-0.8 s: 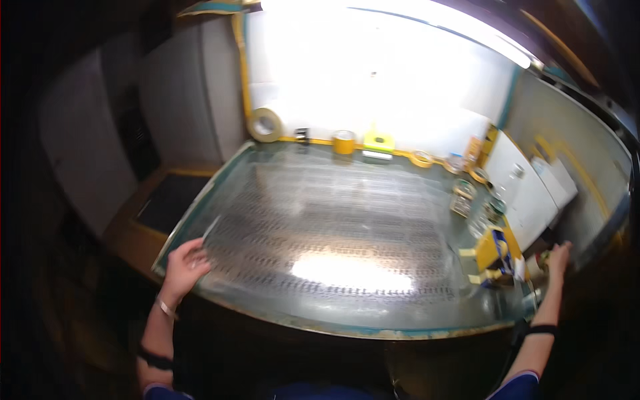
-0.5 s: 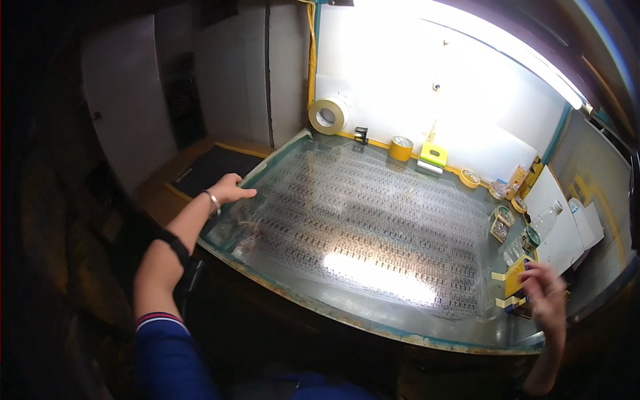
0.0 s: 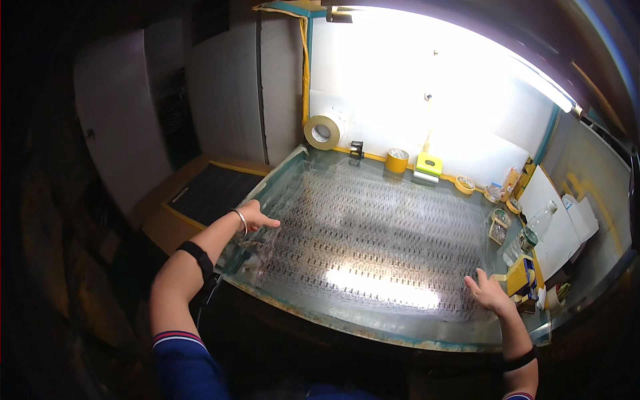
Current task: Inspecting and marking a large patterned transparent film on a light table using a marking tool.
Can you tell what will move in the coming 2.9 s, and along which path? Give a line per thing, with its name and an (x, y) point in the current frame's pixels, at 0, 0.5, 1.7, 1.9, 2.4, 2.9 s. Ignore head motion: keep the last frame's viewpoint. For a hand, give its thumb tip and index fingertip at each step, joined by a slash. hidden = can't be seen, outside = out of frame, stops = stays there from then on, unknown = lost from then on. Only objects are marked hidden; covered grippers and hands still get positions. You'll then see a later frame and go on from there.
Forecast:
large patterned transparent film: (372, 238) (370, 247) (349, 323) (356, 315) (391, 211) (358, 205)
left hand: (280, 225)/(258, 219) (277, 246)/(275, 241) (209, 292)/(215, 281) (226, 292)/(235, 278) (220, 221)/(225, 207) (236, 179)/(241, 173)
right hand: (467, 279)/(481, 270) (468, 280)/(478, 272) (486, 356)/(484, 373) (469, 350)/(468, 360) (528, 289)/(523, 279) (515, 245)/(515, 237)

